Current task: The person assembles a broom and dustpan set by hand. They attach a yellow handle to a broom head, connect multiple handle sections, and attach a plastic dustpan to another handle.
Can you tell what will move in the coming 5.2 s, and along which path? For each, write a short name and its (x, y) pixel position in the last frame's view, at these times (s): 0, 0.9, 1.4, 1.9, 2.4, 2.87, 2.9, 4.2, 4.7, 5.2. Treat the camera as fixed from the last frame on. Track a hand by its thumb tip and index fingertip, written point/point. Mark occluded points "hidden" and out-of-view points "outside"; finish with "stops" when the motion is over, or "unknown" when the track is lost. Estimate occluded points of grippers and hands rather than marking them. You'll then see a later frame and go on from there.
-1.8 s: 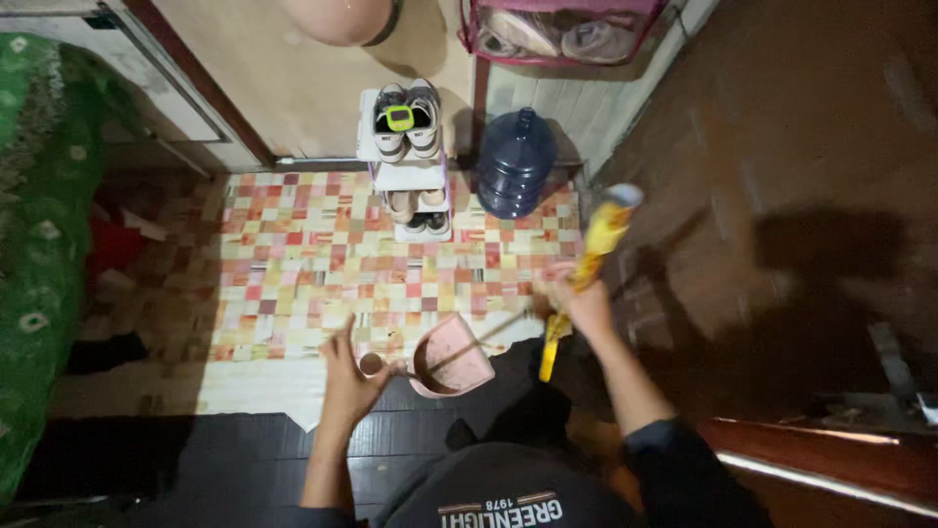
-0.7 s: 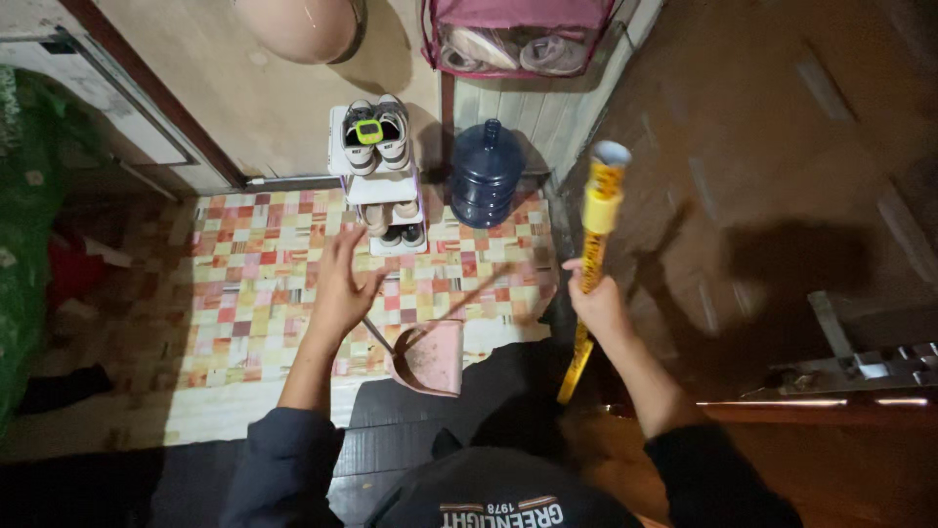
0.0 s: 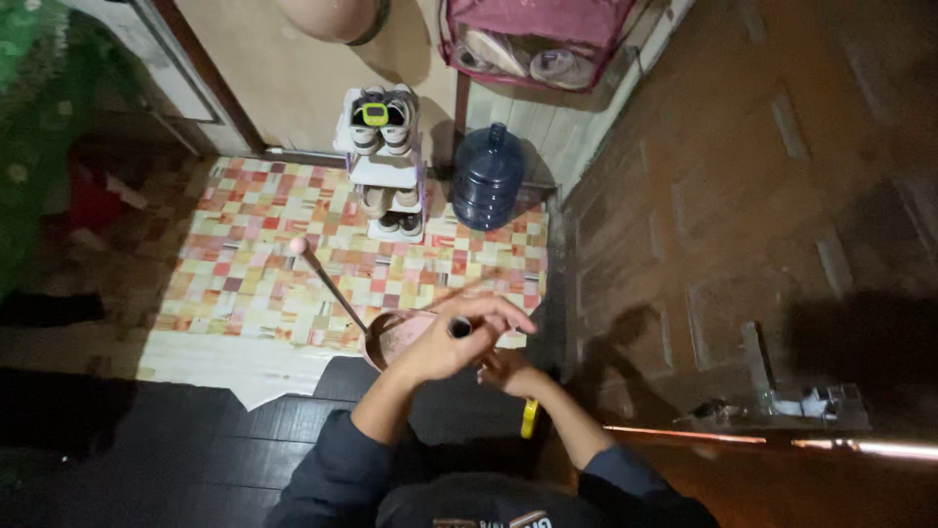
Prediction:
yellow broom with patterned handle: (495, 367) (370, 397) (432, 402) (465, 387) (437, 364) (467, 390) (467, 390) (458, 388) (402, 370) (471, 402)
left hand: (492, 331)/(523, 329) (270, 407)/(298, 419) (400, 390)/(410, 381) (472, 407)/(493, 403) (412, 362)/(428, 356) (451, 387)/(470, 385) (450, 390)/(471, 387) (445, 385)/(458, 388) (394, 400)/(418, 396) (457, 393)/(468, 397)
right hand: (482, 374)/(479, 364) (390, 389)/(393, 384) (435, 395)/(438, 388) (459, 356)/(450, 349) (461, 376)/(456, 353) (464, 389)/(456, 371) (463, 386)/(456, 364) (453, 375)/(461, 365) (426, 359)/(414, 350) (462, 401)/(456, 393)

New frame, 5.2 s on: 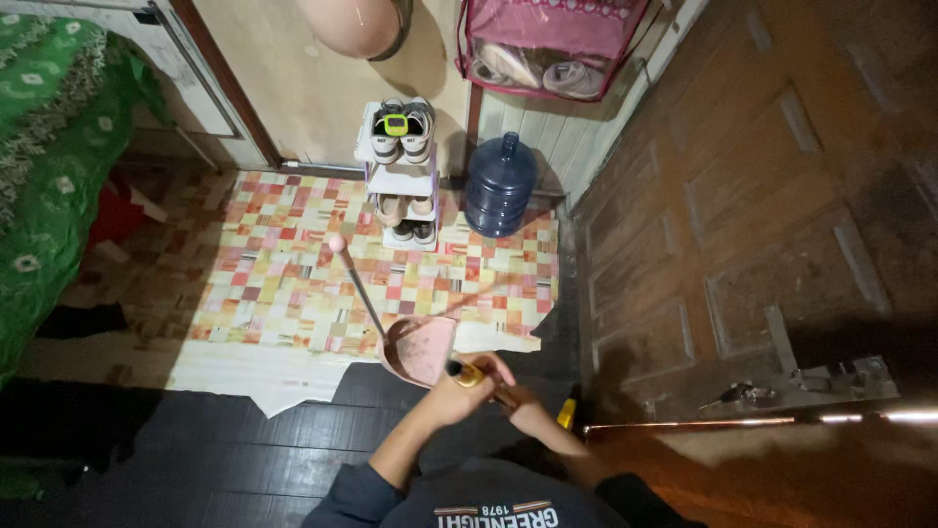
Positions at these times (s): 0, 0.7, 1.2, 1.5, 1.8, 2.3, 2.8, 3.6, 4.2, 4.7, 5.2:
yellow broom with patterned handle: (503, 393) (479, 365) (494, 391) (484, 387) (482, 388) (464, 394) (495, 394) (481, 385) (458, 348) (485, 387) (492, 352)
left hand: (495, 379)/(506, 383) (491, 402)/(514, 382) (480, 377)/(495, 378) (468, 374)/(481, 376) (473, 390)/(488, 391) (481, 454)/(496, 434) (487, 384)/(497, 386) (480, 389)/(489, 390) (474, 360)/(490, 358) (475, 373)/(485, 371) (524, 371)/(543, 359)
right hand: (490, 396)/(483, 389) (456, 359)/(447, 350) (494, 392)/(485, 389) (487, 389)/(481, 388) (477, 392)/(474, 382) (455, 391)/(449, 378) (493, 400)/(488, 390) (478, 396)/(476, 379) (466, 350)/(462, 342) (488, 395)/(482, 393) (487, 344)/(478, 323)

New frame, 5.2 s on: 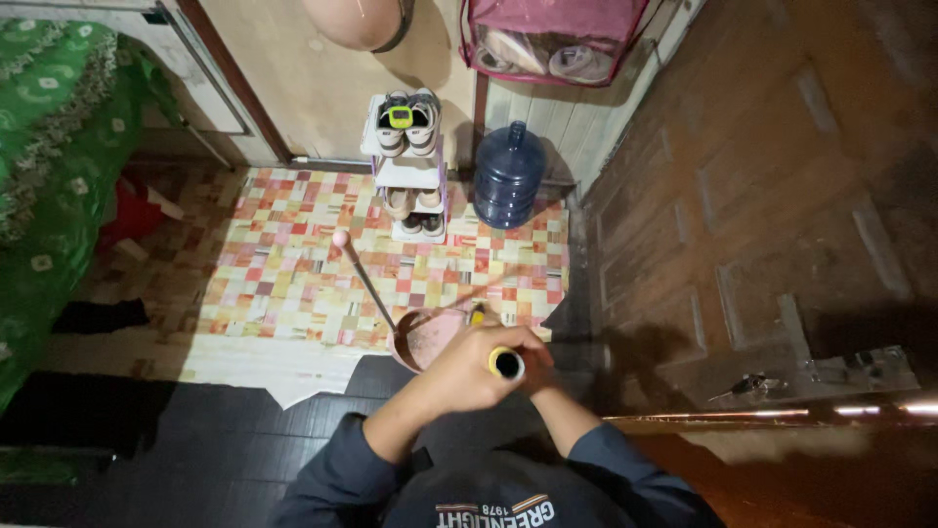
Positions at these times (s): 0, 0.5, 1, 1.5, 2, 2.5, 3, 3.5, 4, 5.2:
yellow broom with patterned handle: (497, 349) (500, 362) (537, 382) (529, 377) (490, 362) (423, 358) (507, 366) (527, 351) (481, 350) (519, 361)
left hand: (525, 370)/(544, 358) (487, 346)/(499, 341) (547, 380)/(559, 377) (535, 375)/(548, 378) (501, 389)/(516, 381) (395, 347)/(406, 345) (502, 358)/(512, 359) (537, 353)/(548, 347) (495, 369)/(512, 359) (526, 354)/(537, 357)
right hand: (494, 340)/(485, 320) (506, 373)/(502, 366) (523, 387)/(518, 378) (524, 382)/(514, 369) (469, 363)/(457, 350) (442, 349)/(417, 343) (502, 370)/(497, 360) (515, 364)/(513, 343) (476, 342)/(472, 318) (518, 360)/(517, 352)

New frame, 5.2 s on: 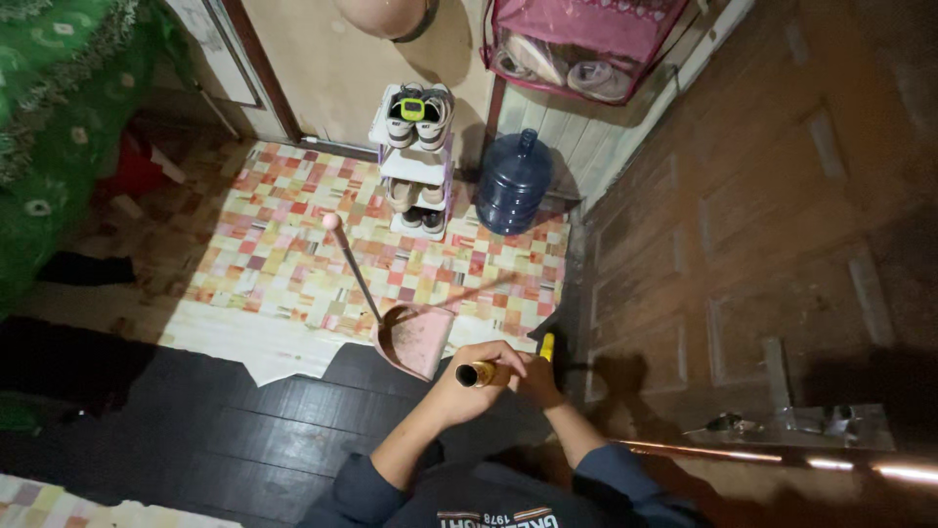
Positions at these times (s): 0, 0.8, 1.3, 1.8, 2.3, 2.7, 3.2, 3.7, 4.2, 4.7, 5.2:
yellow broom with patterned handle: (501, 373) (476, 362) (510, 376) (485, 378) (459, 364) (485, 286) (535, 298) (484, 338) (494, 334) (503, 349) (488, 355)
left hand: (508, 369)/(519, 373) (458, 363)/(463, 370) (520, 363)/(527, 369) (482, 368)/(488, 372) (481, 400)/(494, 362) (585, 392)/(592, 380) (561, 387)/(567, 381) (488, 300)/(491, 296) (525, 328)/(544, 318) (493, 329)/(509, 328) (485, 333)/(504, 334)
right hand: (500, 369)/(500, 361) (484, 358)/(490, 355) (504, 381)/(508, 377) (491, 384)/(496, 380) (450, 362)/(448, 358) (482, 301)/(500, 310) (535, 307)/(544, 312) (492, 349)/(500, 350) (473, 333)/(471, 324) (501, 351)/(495, 347) (484, 360)/(479, 357)

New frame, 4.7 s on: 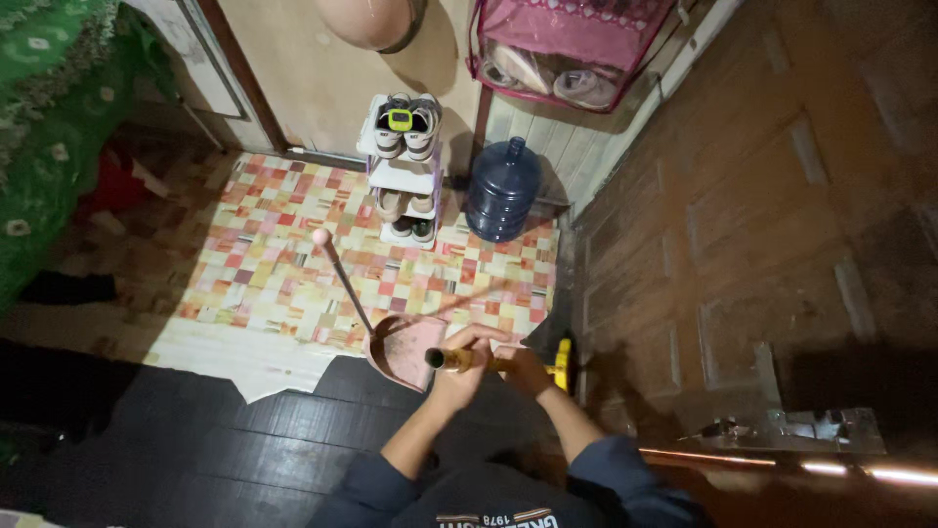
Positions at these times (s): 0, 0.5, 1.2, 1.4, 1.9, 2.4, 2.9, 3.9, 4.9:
yellow broom with patterned handle: (495, 362) (480, 368) (479, 371) (495, 381) (408, 382) (149, 492) (125, 496) (332, 396) (444, 357)
pink long-handled dustpan: (397, 348) (397, 348) (397, 348) (397, 348) (397, 348) (356, 363) (358, 358) (519, 340) (513, 363)
left hand: (484, 343)/(500, 342) (476, 347)/(496, 348) (466, 352)/(483, 346) (496, 367)/(512, 366) (381, 361)/(356, 316) outside/(119, 438) (74, 519)/(112, 459) (335, 368)/(338, 344) (452, 368)/(449, 358)
right hand: (494, 363)/(487, 359) (477, 373)/(471, 370) (478, 373)/(475, 366) (490, 384)/(481, 376) (415, 387)/(419, 388) (322, 286)/(305, 259) (345, 280)/(331, 273) (630, 285)/(629, 282) (689, 261)/(697, 254)

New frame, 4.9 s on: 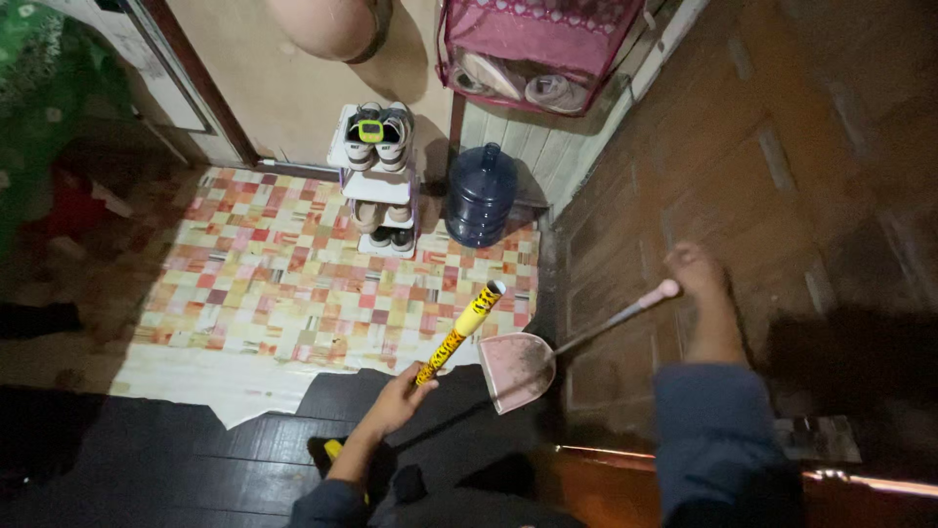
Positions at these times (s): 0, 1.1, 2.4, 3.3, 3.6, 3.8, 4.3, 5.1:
yellow broom with patterned handle: (428, 373) (356, 381) (346, 382) (476, 369) (412, 372) (378, 383) (470, 369) (446, 362)
left hand: (437, 383)/(433, 372) (341, 381)/(339, 367) (355, 394)/(350, 369) (483, 380)/(479, 361) (412, 377)/(413, 359) (376, 385)/(376, 374) (460, 375)/(466, 356) (447, 369)/(442, 351)
right hand: (672, 260)/(679, 253) (408, 375)/(421, 396) (393, 353)/(402, 361) (453, 382)/(434, 372) (473, 379)/(468, 380) (444, 385)/(444, 390) (522, 369)/(513, 376) (535, 351)/(538, 360)

